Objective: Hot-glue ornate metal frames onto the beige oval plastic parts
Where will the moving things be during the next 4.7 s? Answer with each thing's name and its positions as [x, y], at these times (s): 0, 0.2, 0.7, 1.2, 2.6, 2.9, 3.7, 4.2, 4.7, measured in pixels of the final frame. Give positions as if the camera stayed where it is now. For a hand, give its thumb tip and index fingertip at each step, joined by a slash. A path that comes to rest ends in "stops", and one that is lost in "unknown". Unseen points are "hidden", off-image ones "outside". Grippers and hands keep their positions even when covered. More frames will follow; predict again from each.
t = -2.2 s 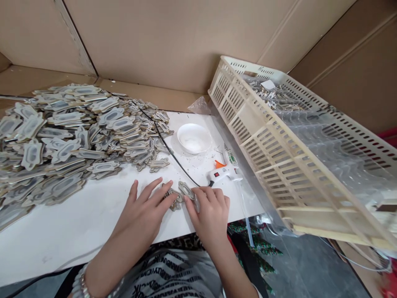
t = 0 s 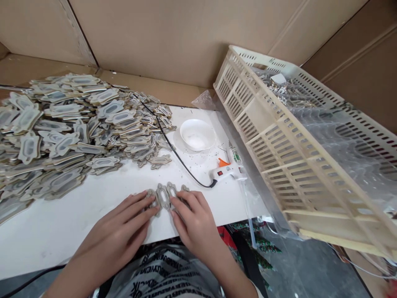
ornate beige oval frame: hidden hidden [136, 195] [138, 194] [137, 200] [136, 204] stops
ornate beige oval frame: [185, 194] [185, 195] [178, 193] [178, 195] stops
left hand: [149, 221]/[160, 208] [148, 221]/[157, 208] [149, 220]/[159, 207] [143, 215]/[160, 204] [127, 224]/[144, 211] [64, 237]/[80, 215] [108, 254]/[119, 228] [83, 272]/[107, 256] [91, 269]/[112, 248]
right hand: [174, 209]/[168, 199] [179, 212]/[172, 201] [180, 203]/[172, 192] [171, 211]/[166, 201] [166, 216]/[163, 201] [168, 214]/[162, 202] [163, 216]/[155, 204] stops

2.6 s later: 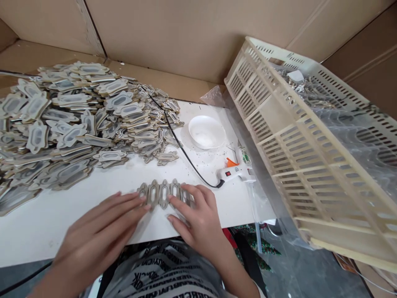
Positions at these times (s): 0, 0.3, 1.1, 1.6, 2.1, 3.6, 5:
translucent oval plastic inserts: hidden [94, 218] hidden hidden hidden [113, 229] [132, 238]
left hand: [132, 220]/[150, 208] [69, 228]/[86, 207] [112, 248]/[124, 223] [88, 264]/[111, 250] [95, 261]/[117, 243] [84, 289]/[121, 262] unknown
right hand: [171, 214]/[168, 199] [173, 212]/[168, 199] [168, 213]/[161, 201] [167, 214]/[159, 203] [168, 213]/[159, 202] [123, 241]/[110, 241] [149, 242]/[136, 257]

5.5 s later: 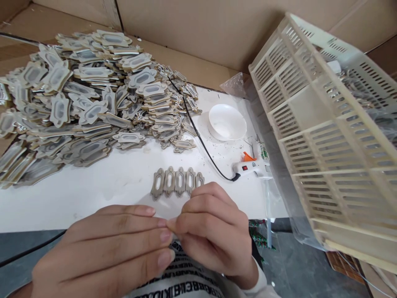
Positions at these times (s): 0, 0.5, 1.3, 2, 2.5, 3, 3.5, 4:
translucent oval plastic inserts: [167, 221] [171, 223] [165, 200] [165, 201] [168, 204] [168, 204] [170, 204] [176, 204]
right hand: [178, 225]/[168, 229] [181, 219]/[171, 226] [229, 166]/[227, 177] [169, 208]/[170, 204] [213, 190]/[205, 188] [208, 189]/[200, 189] [208, 191]/[202, 188] [182, 218]/[176, 209]

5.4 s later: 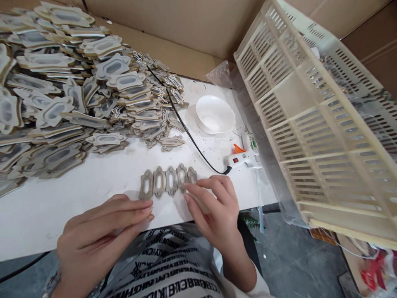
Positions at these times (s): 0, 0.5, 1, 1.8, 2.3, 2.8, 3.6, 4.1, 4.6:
left hand: [143, 213]/[152, 213] [147, 212]/[154, 204] [141, 208]/[151, 205] [137, 208]/[149, 205] unknown
right hand: [187, 196]/[182, 191] [181, 197]/[169, 195] [180, 180]/[175, 181] [194, 184]/[186, 178] [206, 190]/[193, 183] [206, 191]/[195, 183] [174, 207]/[163, 202] [118, 227]/[125, 198] [130, 241]/[133, 247]

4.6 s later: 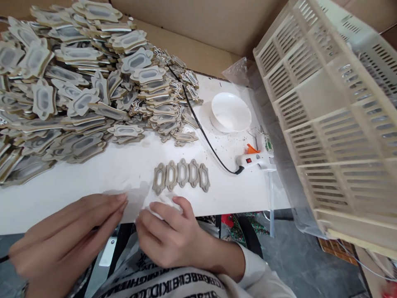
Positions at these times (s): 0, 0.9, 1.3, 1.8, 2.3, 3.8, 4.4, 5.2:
white hot glue gun: [258, 159] [258, 159] [258, 159] [258, 159] [258, 159] [262, 158] [320, 182] [311, 141]
right hand: [142, 227]/[145, 233] [182, 176]/[176, 180] [180, 178]/[174, 183] [178, 177]/[174, 185] [177, 176]/[175, 180] [245, 237]/[237, 234] [274, 218]/[270, 201] [266, 145]/[257, 143]

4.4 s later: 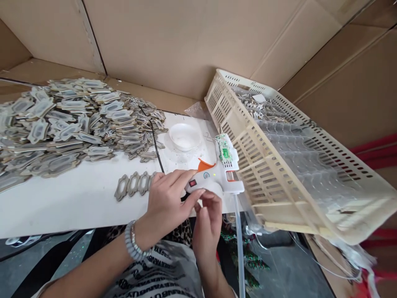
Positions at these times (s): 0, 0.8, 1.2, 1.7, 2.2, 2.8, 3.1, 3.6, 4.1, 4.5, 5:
ornate beige oval frame: [154, 183] [153, 183] [161, 163] [167, 150] [136, 133] [124, 126] [125, 126] [125, 126] [124, 128] [137, 137] [140, 140]
white hot glue gun: [217, 175] [214, 151] [203, 144] [192, 132] [185, 143] [172, 159] [171, 157] [172, 156] [174, 154] [183, 151] [178, 154]
left hand: [199, 184]/[197, 172] [149, 194]/[155, 174] [159, 175]/[155, 155] [168, 156]/[163, 138] [139, 134]/[134, 129] [125, 127]/[120, 122] [126, 129]/[122, 124] [126, 131]/[123, 122] [124, 131]/[120, 122] [136, 137]/[135, 129] [140, 141]/[139, 133]
right hand: [200, 208]/[199, 195] [192, 156]/[192, 156] [179, 154]/[181, 147] [168, 147]/[175, 139] [169, 158]/[172, 163] [166, 173]/[165, 167] [166, 173]/[166, 168] [166, 170]/[170, 168] [166, 166]/[173, 168] [171, 163]/[173, 164] [170, 168]/[173, 168]

